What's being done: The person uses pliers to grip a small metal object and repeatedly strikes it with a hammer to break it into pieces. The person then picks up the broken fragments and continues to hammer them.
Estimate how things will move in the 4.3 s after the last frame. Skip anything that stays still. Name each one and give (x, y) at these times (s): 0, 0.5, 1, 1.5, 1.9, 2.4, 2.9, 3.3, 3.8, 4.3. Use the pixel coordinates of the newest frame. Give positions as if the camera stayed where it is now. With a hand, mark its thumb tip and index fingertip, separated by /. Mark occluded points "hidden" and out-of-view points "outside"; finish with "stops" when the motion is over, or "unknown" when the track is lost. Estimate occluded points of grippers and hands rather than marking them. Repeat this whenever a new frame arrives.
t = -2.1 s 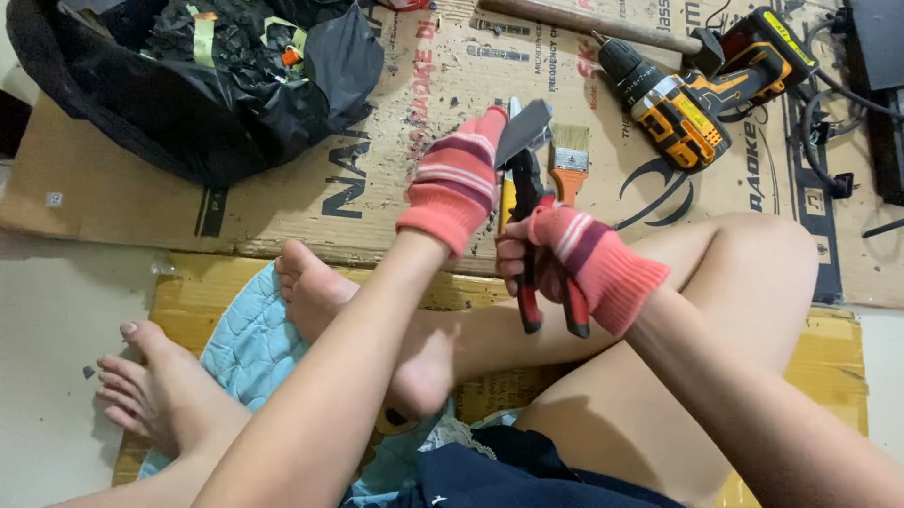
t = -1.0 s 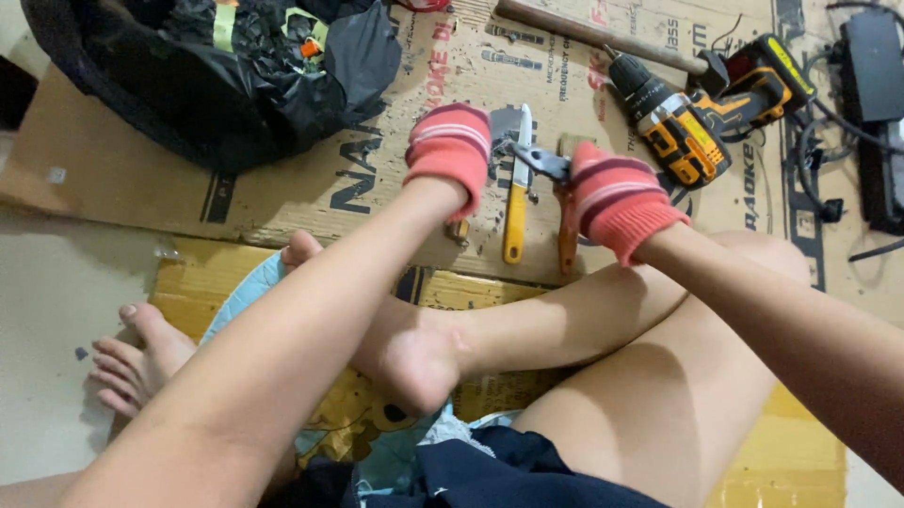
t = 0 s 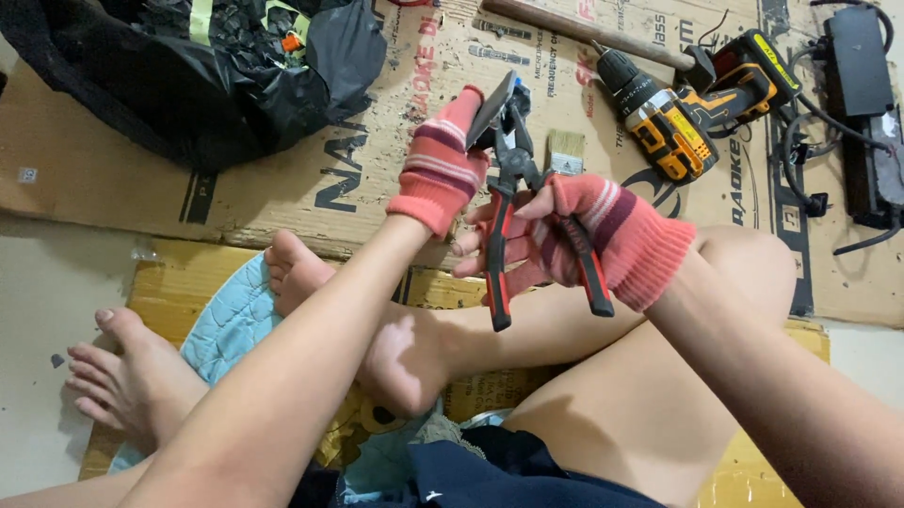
red and black pliers: (525, 198) (520, 224) (533, 197) (589, 149) (593, 173) (616, 184) stops
circuit board with metal heat sinks: (494, 110) (499, 132) (521, 112) (491, 133) (467, 134) (438, 141) (489, 145) (500, 129) (401, 137) (411, 138)
screwdriver with wrapped wooden handle: (453, 218) (453, 218) (453, 218) (453, 218) (453, 218) (453, 218) (453, 199) (453, 186) (453, 170) (453, 167)
left hand: (476, 152)/(482, 111) (472, 164)/(477, 121) (472, 165)/(470, 133) (474, 196)/(477, 196) (450, 191)/(439, 174) (408, 96)/(433, 157) (507, 159)/(487, 166) (509, 148)/(501, 158) (418, 133)/(400, 180) (415, 134)/(392, 196)
right hand: (527, 217)/(474, 215) (511, 220)/(481, 236) (518, 225)/(515, 239) (602, 192)/(609, 170) (606, 204)/(618, 168) (490, 175)/(488, 178) (497, 166)/(498, 181) (510, 156)/(520, 175) (456, 203)/(476, 213) (456, 209)/(485, 222)

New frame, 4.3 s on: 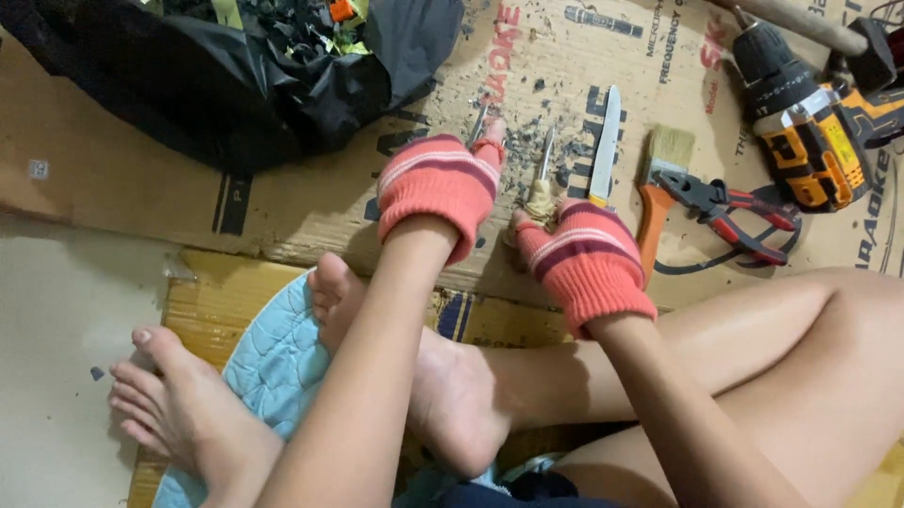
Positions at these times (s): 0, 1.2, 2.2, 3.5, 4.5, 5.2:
circuit board with metal heat sinks: (480, 130) (522, 158) (520, 151) (551, 194) (548, 220) (521, 192)
screwdriver with wrapped wooden handle: (540, 195) (625, 274) (602, 259) (752, 313) (635, 281) (582, 247)
left hand: (488, 128)/(449, 197) (526, 144)/(481, 158) (544, 147)/(491, 130) (557, 137)/(505, 134) (539, 169)/(505, 168) (543, 210)/(501, 207)
right hand: (524, 222)/(552, 235) (607, 269)/(611, 237) (584, 250)/(589, 223) (679, 300)/(663, 256) (611, 254)/(609, 229) (580, 261)/(583, 236)

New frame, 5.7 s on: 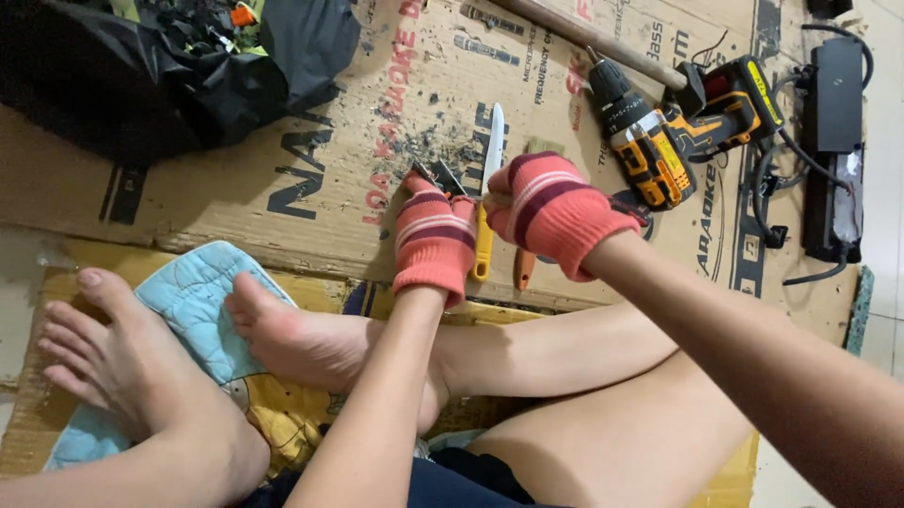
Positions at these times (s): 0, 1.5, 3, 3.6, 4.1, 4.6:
screwdriver with wrapped wooden handle: (487, 200) (485, 220) (507, 222) (505, 215) (495, 211) (492, 212)
left hand: (453, 198)/(416, 187) (460, 177)/(424, 141) (484, 183)/(447, 165) (473, 178)/(444, 163) (458, 172)/(431, 159) (453, 163)/(428, 163)
right hand: (502, 208)/(507, 219) (493, 237)/(493, 231) (492, 232)/(500, 219) (492, 225)/(499, 203) (491, 226)/(492, 196) (488, 225)/(489, 200)

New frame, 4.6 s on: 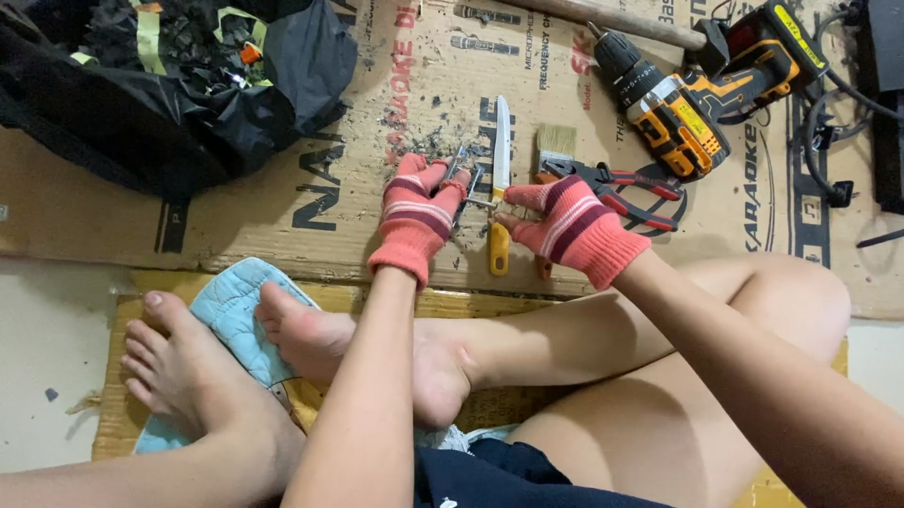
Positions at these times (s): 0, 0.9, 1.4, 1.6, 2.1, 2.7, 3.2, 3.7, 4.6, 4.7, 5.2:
circuit board with metal heat sinks: (459, 181) (454, 191) (472, 181) (476, 188) (479, 183) (481, 176) (483, 171) (487, 180) (477, 152) (476, 156) (472, 177)
screwdriver with wrapped wooden handle: (511, 209) (508, 191) (495, 177) (488, 181) hidden hidden hidden (501, 222) hidden hidden hidden
left hand: (469, 166)/(446, 169) (447, 142)/(453, 156) (460, 151)/(460, 160) (464, 152)/(455, 166) (462, 156)/(453, 171) (465, 167)/(464, 177) (476, 175)/(464, 178) (503, 179)/(481, 191) (514, 135)/(480, 161) (507, 125)/(474, 156) (472, 117)/(455, 166)
right hand: (508, 222)/(507, 197) (528, 201)/(528, 192) (525, 177)/(545, 177) (518, 189)/(529, 181) (523, 184)/(551, 183) (482, 222)/(502, 233) (489, 256)/(507, 272) (498, 254)/(513, 273) (470, 209)/(482, 236) stops

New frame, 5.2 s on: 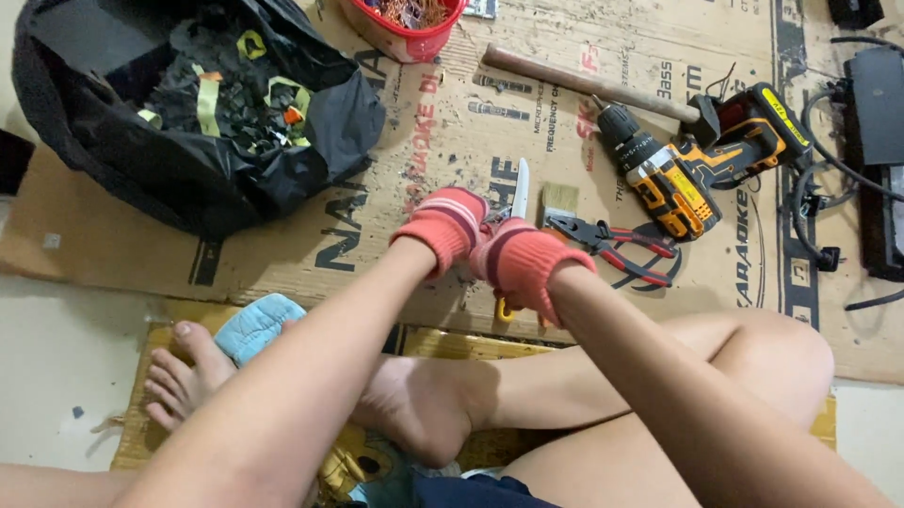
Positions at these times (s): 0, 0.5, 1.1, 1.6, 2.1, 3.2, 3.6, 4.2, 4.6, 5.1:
circuit board with metal heat sinks: (492, 224) hidden hidden hidden (493, 213) (498, 220) (506, 223) (500, 235) (500, 235) (514, 226)
screwdriver with wrapped wooden handle: hidden hidden hidden hidden hidden (481, 268) (497, 261) (527, 273) (579, 244) (552, 258)
left hand: (493, 171)/(477, 212) (486, 179)/(471, 232) (495, 190)/(474, 214) (508, 193)/(483, 213) (488, 204)/(465, 220) (500, 182)/(462, 206) (511, 182)/(469, 208) (492, 185)/(461, 211) (468, 176)/(469, 205) (502, 264)/(499, 220)
right hand: (487, 255)/(496, 279) (486, 238)/(492, 261) (530, 273)/(521, 267) (534, 278)/(525, 269) (510, 286)/(503, 273) (493, 283)/(489, 265) (500, 278)/(495, 258) (530, 295)/(533, 259) (575, 262)/(588, 245) (564, 289)/(559, 257)

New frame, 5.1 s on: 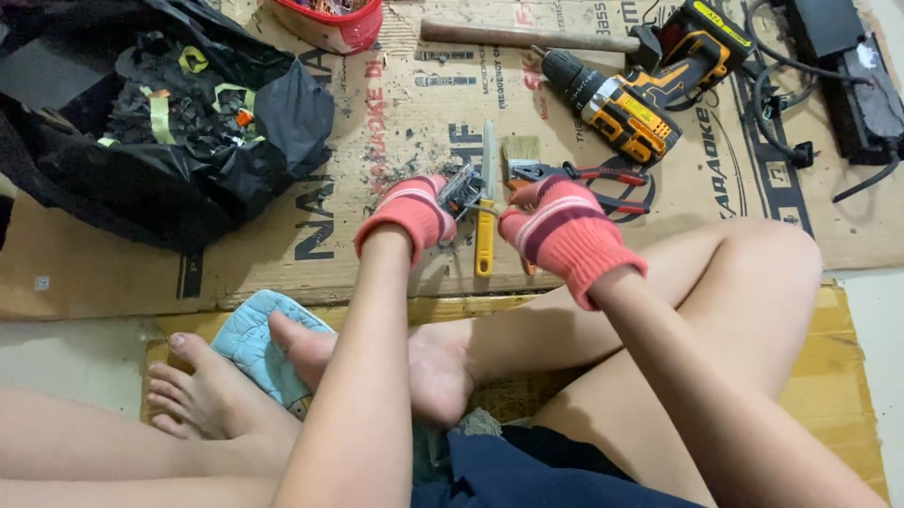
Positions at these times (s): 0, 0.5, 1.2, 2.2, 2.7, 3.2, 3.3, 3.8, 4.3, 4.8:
red and black pliers: (588, 181) (588, 181) (588, 181) (588, 181) (588, 181) (584, 183) (577, 181) (568, 189) (568, 189) (575, 178)
circuit board with metal heat sinks: (460, 190) (456, 200) (462, 202) (433, 135) (434, 140) (443, 149) (438, 147) (414, 161) (386, 170) (394, 165)
screwdriver with wrapped wooden handle: (503, 213) (454, 208) (481, 249) (515, 186) (450, 166) (382, 145) stops
left hand: (460, 231)/(452, 193) (470, 249)/(454, 214) (457, 223)/(433, 195) (468, 153)/(439, 141) (436, 126)/(426, 148) (452, 146)/(429, 153) (446, 136)/(423, 153) (425, 158)/(402, 169) (402, 144)/(408, 161) (441, 188)/(426, 192)
right hand: (511, 232)/(507, 208) (471, 203)/(504, 210) (488, 256)/(491, 239) (520, 197)/(524, 180) (535, 218)/(540, 191) (587, 218)/(598, 182) (577, 213)/(590, 180) (492, 247)/(513, 238) (496, 241)/(495, 226) (592, 228)/(597, 179)

